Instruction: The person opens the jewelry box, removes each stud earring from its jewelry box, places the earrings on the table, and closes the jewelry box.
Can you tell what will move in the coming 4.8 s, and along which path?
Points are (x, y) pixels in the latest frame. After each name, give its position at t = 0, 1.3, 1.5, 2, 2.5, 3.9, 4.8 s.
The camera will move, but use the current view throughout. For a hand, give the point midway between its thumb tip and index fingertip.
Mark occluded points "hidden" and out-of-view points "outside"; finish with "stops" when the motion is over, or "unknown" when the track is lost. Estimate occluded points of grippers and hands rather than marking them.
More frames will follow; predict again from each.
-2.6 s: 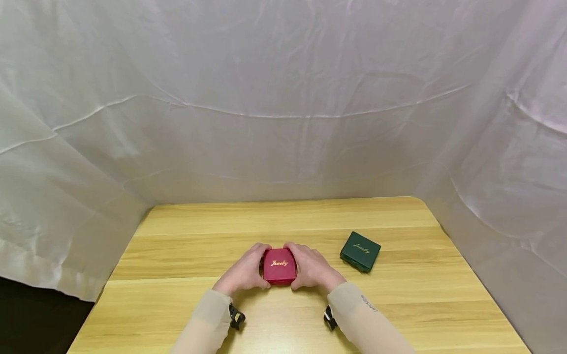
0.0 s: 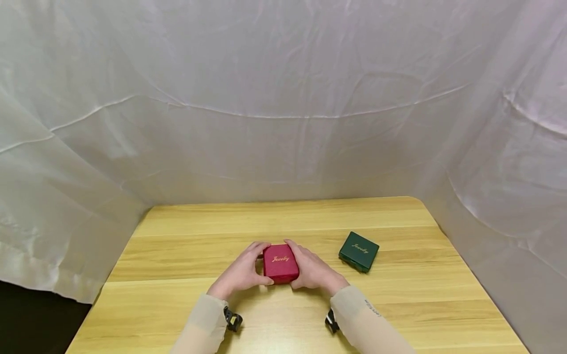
red jewelry box lid: (281, 261) (230, 250) (223, 250) (216, 249) (212, 244) stops
red jewelry box base with black insert: (281, 279) (279, 268) stops
left hand: (274, 262) (224, 254) (217, 253) (208, 253) (205, 249) (236, 251) (269, 262)

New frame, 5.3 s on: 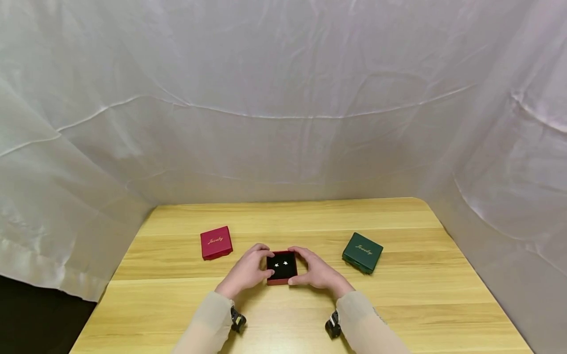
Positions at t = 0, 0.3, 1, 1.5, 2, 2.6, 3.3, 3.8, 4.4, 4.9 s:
star stud earring: (276, 265) (276, 265) (276, 265) (277, 266) (276, 266) (276, 266) (271, 267) (243, 271) (226, 287) (223, 296)
left hand: (276, 263) (278, 265) (279, 266) (279, 266) (279, 268) (278, 268) (272, 267) (246, 271) (228, 287) (224, 297)

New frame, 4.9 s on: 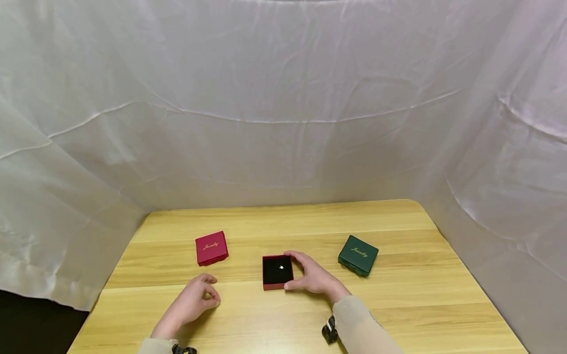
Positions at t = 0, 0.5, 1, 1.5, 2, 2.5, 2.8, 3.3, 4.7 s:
left hand: (220, 303) (220, 301) (223, 288) (241, 279) (265, 271) (279, 267) (280, 268) stops

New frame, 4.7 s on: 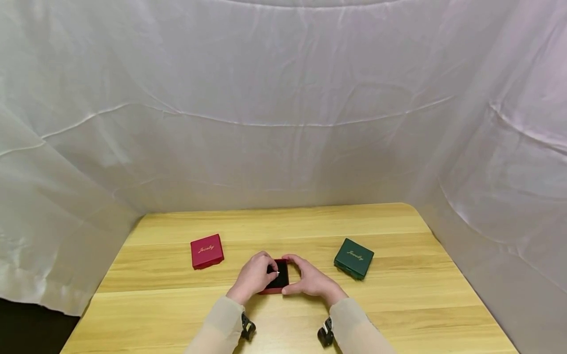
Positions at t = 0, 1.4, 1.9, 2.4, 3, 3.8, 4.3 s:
star stud earring: (277, 272) (276, 272) (262, 273) (231, 276) (208, 294) (208, 304) (207, 305)
left hand: (279, 273) (278, 272) (263, 273) (234, 277) (208, 295) (209, 304) (209, 304)

